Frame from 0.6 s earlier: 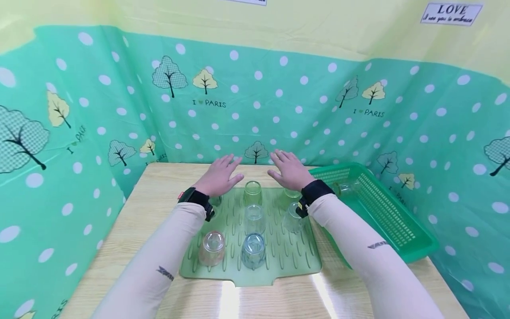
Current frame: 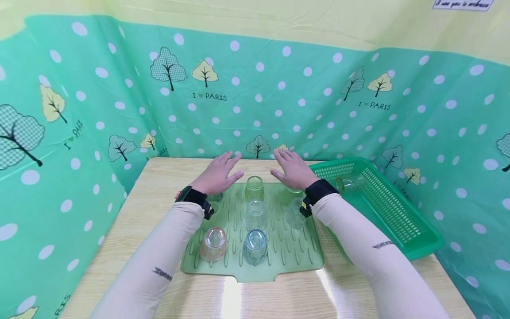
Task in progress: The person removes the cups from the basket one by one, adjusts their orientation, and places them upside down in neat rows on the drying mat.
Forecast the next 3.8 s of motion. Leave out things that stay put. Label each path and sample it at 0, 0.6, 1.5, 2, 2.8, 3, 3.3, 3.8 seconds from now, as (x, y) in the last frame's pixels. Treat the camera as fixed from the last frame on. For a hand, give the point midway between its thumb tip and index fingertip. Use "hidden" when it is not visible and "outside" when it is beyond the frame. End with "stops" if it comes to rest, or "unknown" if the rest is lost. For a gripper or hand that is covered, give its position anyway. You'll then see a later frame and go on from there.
clear yellow-tinted glass cup: (348, 183) (348, 183) (346, 181) (343, 185) (340, 187) (340, 190) (343, 201) (348, 189)
left hand: (237, 163) (238, 164) (195, 175) (183, 182) (191, 182) (193, 183) (207, 191) (239, 195)
right hand: (270, 161) (287, 169) (354, 185) (345, 186) (343, 194) (342, 197) (343, 205) (351, 192)

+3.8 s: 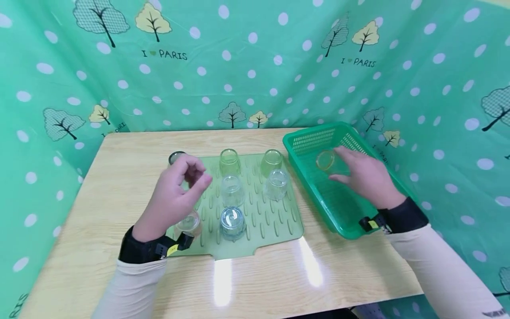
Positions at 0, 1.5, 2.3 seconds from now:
clear yellow-tinted glass cup: (329, 162) (286, 217) (286, 222)
left hand: (202, 178) (283, 216) (292, 218)
right hand: (332, 165) (290, 187) (276, 184)

